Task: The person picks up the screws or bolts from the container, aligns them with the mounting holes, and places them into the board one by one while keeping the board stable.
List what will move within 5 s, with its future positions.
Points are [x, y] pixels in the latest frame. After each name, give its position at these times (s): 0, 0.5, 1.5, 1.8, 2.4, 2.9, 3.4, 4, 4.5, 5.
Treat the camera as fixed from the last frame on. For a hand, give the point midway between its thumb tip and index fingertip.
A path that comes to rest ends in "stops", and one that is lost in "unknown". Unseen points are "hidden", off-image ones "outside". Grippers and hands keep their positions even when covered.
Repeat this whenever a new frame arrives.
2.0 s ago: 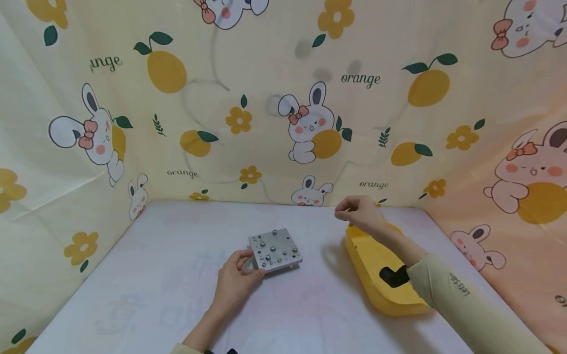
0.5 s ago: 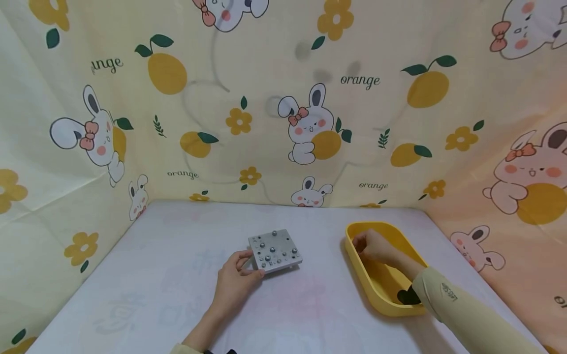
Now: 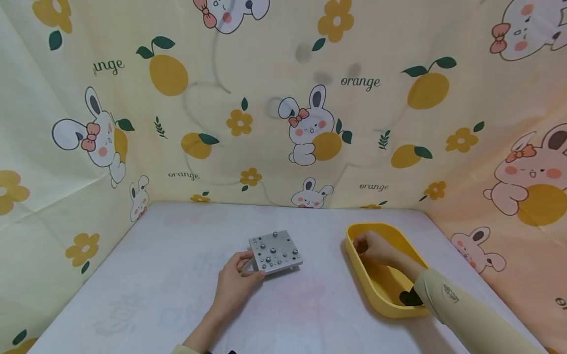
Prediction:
small metal screw: hidden hidden [303, 248] [300, 251] [298, 254] [296, 255] stops
right hand: [361, 256] [363, 240] [315, 238] [309, 245] [308, 250] [306, 248] [303, 253] [302, 254] [301, 255] [305, 253]

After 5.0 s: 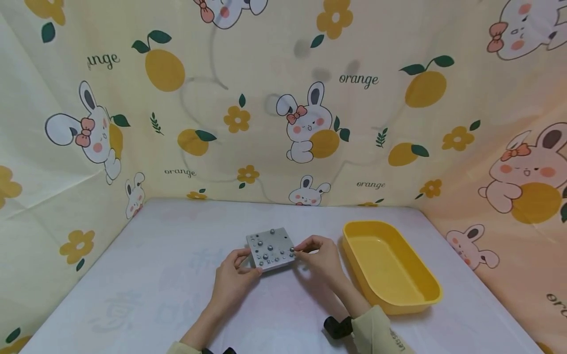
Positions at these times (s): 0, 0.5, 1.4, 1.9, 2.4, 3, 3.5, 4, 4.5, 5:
small metal screw: hidden hidden hidden hidden hidden hidden [358, 229] [333, 217] [288, 228] [262, 246]
right hand: [303, 250] [326, 231] [370, 263] [367, 268] [361, 261] [359, 250] [364, 221] [343, 210] [298, 223] [270, 241]

